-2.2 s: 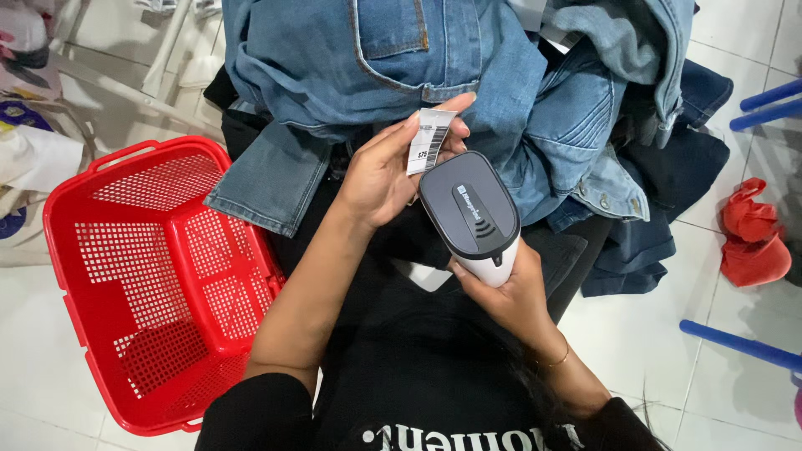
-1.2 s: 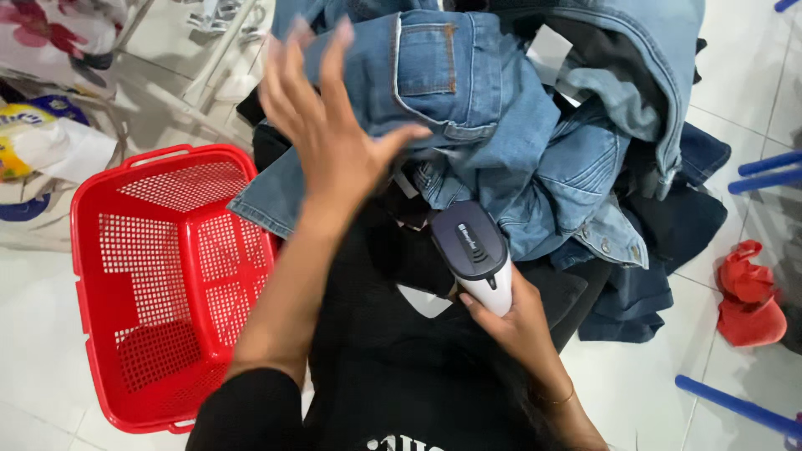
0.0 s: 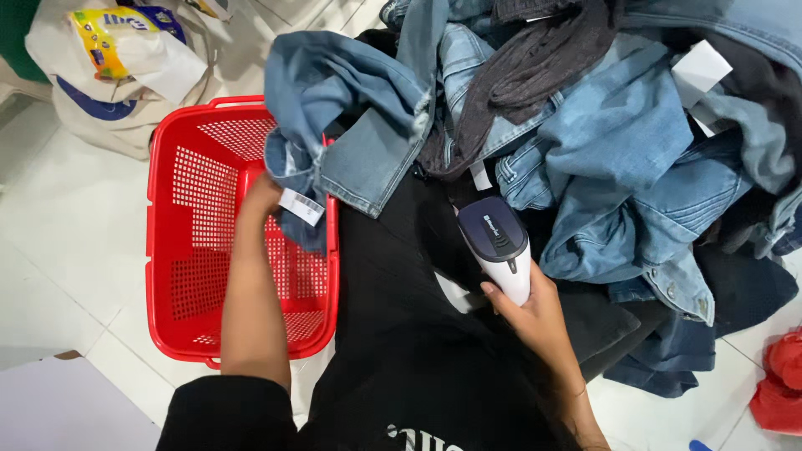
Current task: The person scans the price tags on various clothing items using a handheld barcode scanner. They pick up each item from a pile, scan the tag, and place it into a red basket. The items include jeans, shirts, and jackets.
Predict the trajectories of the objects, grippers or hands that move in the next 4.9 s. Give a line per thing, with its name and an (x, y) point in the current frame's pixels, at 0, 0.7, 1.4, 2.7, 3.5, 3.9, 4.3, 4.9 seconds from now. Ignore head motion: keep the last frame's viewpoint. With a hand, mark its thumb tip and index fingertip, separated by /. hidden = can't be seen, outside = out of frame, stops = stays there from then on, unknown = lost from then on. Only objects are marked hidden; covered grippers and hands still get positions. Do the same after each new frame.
handheld barcode scanner: (497, 243) (504, 249) (496, 238) (534, 258) (524, 256) (499, 260) (497, 266) (499, 253)
medium blue jeans: (328, 119) (336, 142) (275, 219) (297, 262) stops
faded grey-blue jeans: (420, 44) (420, 44) (420, 44) (420, 44) (420, 44) (418, 30) outside (385, 1)
left hand: (307, 192)/(301, 172) (343, 133)/(297, 71) (263, 249)/(253, 227) (647, 111)/(670, 68) outside outside outside outside
right hand: (484, 292)/(499, 281) (491, 299)/(500, 288) (483, 289)/(499, 259) (518, 303)/(529, 274) (509, 304)/(520, 278) (488, 307)/(501, 271) (485, 311)/(493, 282) (491, 301)/(500, 264)

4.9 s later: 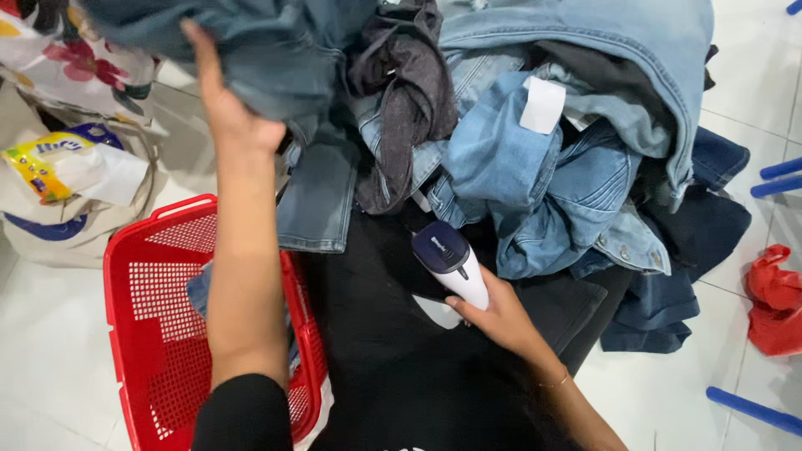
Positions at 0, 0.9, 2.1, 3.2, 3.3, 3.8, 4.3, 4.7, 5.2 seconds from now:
handheld barcode scanner: (449, 261) (504, 259) (425, 287) (433, 294) (432, 293) (457, 291) (485, 285) (490, 274) (486, 275)
faded grey-blue jeans: (276, 69) (389, 215) (365, 247) (372, 231) (372, 230) (375, 234) (376, 268) (328, 280) (346, 276)
left hand: (200, 37)/(249, 19) (357, 327)/(363, 318) (385, 241)/(389, 223) (411, 245)/(401, 240) (411, 245)/(402, 240) (409, 240)/(400, 236) (306, 247)/(318, 247) (160, 264)/(169, 285) (355, 159)/(313, 112)
right hand: (450, 308)/(453, 270) (486, 308)/(498, 292) (451, 328)/(434, 284) (451, 344)/(451, 303) (454, 343)/(453, 305) (472, 341)/(474, 299) (491, 333)/(498, 294) (496, 323)/(501, 287) (490, 322)/(496, 290)

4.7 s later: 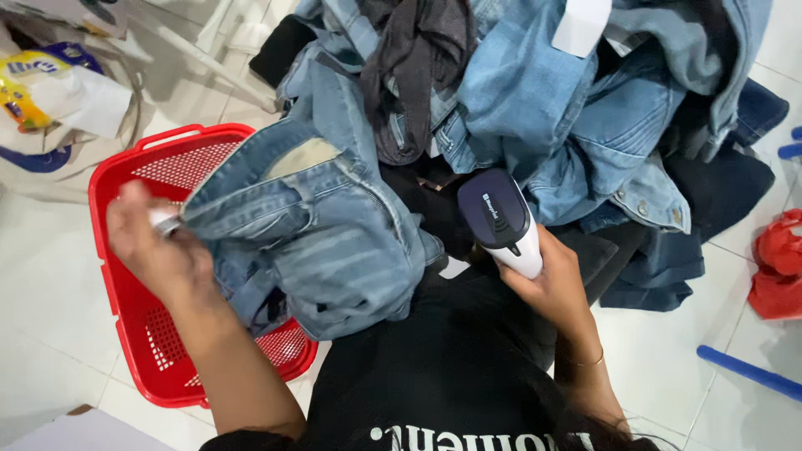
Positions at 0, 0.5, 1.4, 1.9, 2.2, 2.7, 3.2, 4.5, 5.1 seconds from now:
handheld barcode scanner: (500, 219) (495, 220) (490, 199) (459, 201) (468, 204) (468, 205) (471, 213) (459, 212) (434, 220)
faded grey-blue jeans: (326, 219) (345, 217) (280, 276) (222, 234) (222, 235) (222, 236) (209, 206) stops
dark grey garment: (414, 69) (414, 69) (414, 69) (414, 69) (414, 69) (414, 69) (414, 69) (378, 41) (370, 74)
left hand: (140, 189)/(152, 214) (358, 84)/(310, 23) (249, 311)/(210, 256) (160, 263)/(125, 252) (263, 228)/(241, 198) (245, 231)/(248, 214) outside (377, 179)/(387, 176) (362, 193)/(358, 186)
right hand: (502, 270)/(510, 233) (496, 269)/(505, 236) (488, 249)/(502, 220) (464, 250)/(471, 215) (471, 253)/(481, 224) (470, 254)/(478, 218) (475, 262)/(480, 224) (461, 261)/(471, 221) (445, 267)/(447, 228)

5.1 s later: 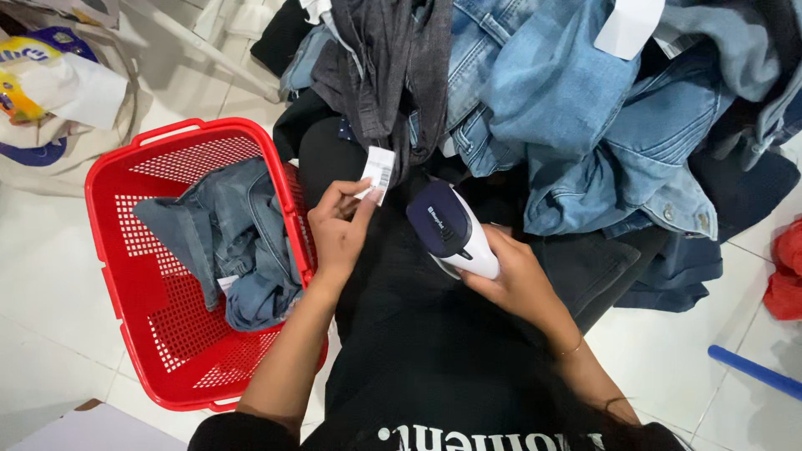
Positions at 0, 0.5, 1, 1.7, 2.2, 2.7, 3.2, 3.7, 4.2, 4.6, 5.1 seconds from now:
handheld barcode scanner: (450, 228) (414, 233) (422, 233) (446, 229) (466, 234) (463, 221) (444, 215) (449, 217) (446, 218) (459, 225) (467, 243)
dark grey garment: (388, 75) (387, 84) (390, 84) (387, 71) (388, 80) (307, 146) (202, 223) (236, 209) (223, 211) (220, 240) (220, 240)
light blue ripped jeans: (777, 44) (777, 44) (777, 44) (777, 44) (777, 44) (777, 44) (777, 44) (777, 44) (777, 44) (777, 44) (607, 18)
left hand: (375, 198)/(369, 191) (385, 198)/(382, 172) (386, 198)/(384, 174) (386, 166)/(369, 138) (399, 31)/outside (218, 191)/(233, 182) (287, 220)/(244, 158) (232, 221)/(228, 232) (217, 251)/(206, 259) outside (462, 129)/(465, 98)
right hand: (462, 277)/(464, 236) (435, 283)/(431, 242) (443, 281)/(440, 242) (463, 278)/(461, 239) (474, 281)/(479, 239) (469, 270)/(475, 234) (455, 265)/(461, 224) (456, 263)/(461, 221) (455, 266)/(458, 228) (467, 275)/(470, 237) (474, 294)/(477, 257)

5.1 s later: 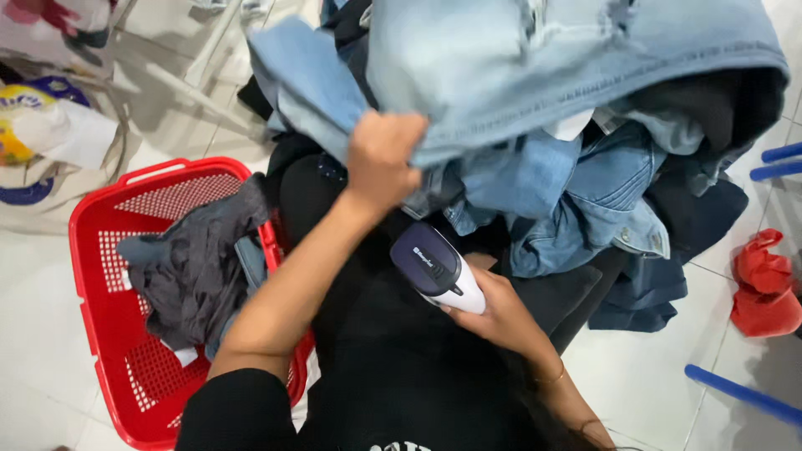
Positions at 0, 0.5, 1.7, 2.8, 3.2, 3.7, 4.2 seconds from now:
handheld barcode scanner: (435, 266) (426, 285) (528, 291) (466, 292) (459, 278) (432, 267) (484, 232)
light blue ripped jeans: (526, 69) (506, 148) (469, 240) (365, 281) (344, 270) (317, 276) (353, 286)
left hand: (422, 161)/(424, 134) (449, 241)/(432, 258) (400, 210)/(383, 200) (426, 260)/(418, 196) (321, 243)/(306, 231) (292, 260)/(271, 250) (372, 293)/(358, 287)
right hand: (443, 314)/(444, 278) (436, 335)/(437, 304) (518, 335)/(536, 308) (469, 336)/(475, 303) (465, 327)/(467, 298) (444, 314)/(444, 277) (464, 282)/(484, 273)

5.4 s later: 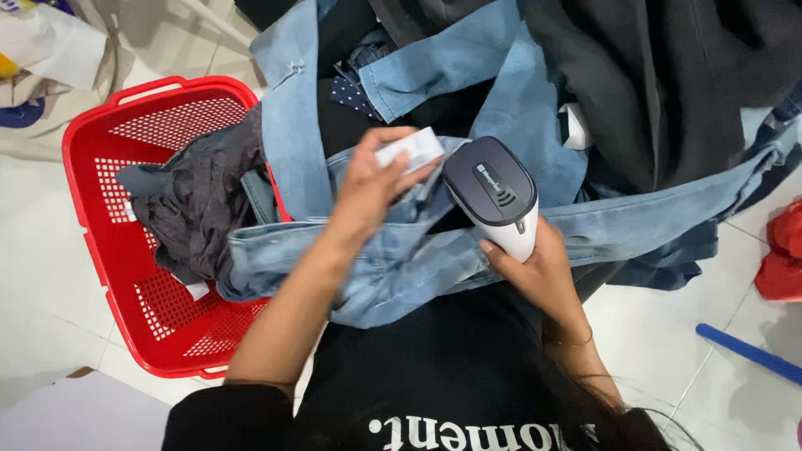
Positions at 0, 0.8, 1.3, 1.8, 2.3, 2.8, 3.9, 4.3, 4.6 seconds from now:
handheld barcode scanner: (494, 193) (466, 221) (472, 225) (518, 233) (620, 222) (609, 210) (520, 195) (525, 187) (516, 186)
light blue ripped jeans: (382, 238) (390, 235) (394, 236) (399, 230) (382, 222) (374, 192) (206, 235) (202, 246) (189, 241)
left hand: (412, 161)/(410, 140) (437, 192)/(437, 146) (438, 191)/(436, 146) (463, 199)/(430, 134) (446, 269)/(449, 247) (328, 172)/(294, 110) (118, 238)/(84, 242) (225, 236)/(151, 192) (302, 221)/(277, 212)
right hand: (484, 247)/(501, 229) (469, 278)/(474, 233) (479, 281)/(483, 239) (519, 291)/(534, 253) (580, 275)/(602, 267) (573, 268)/(577, 257) (505, 257)/(506, 233) (508, 247)/(516, 221) (499, 246)/(505, 221)

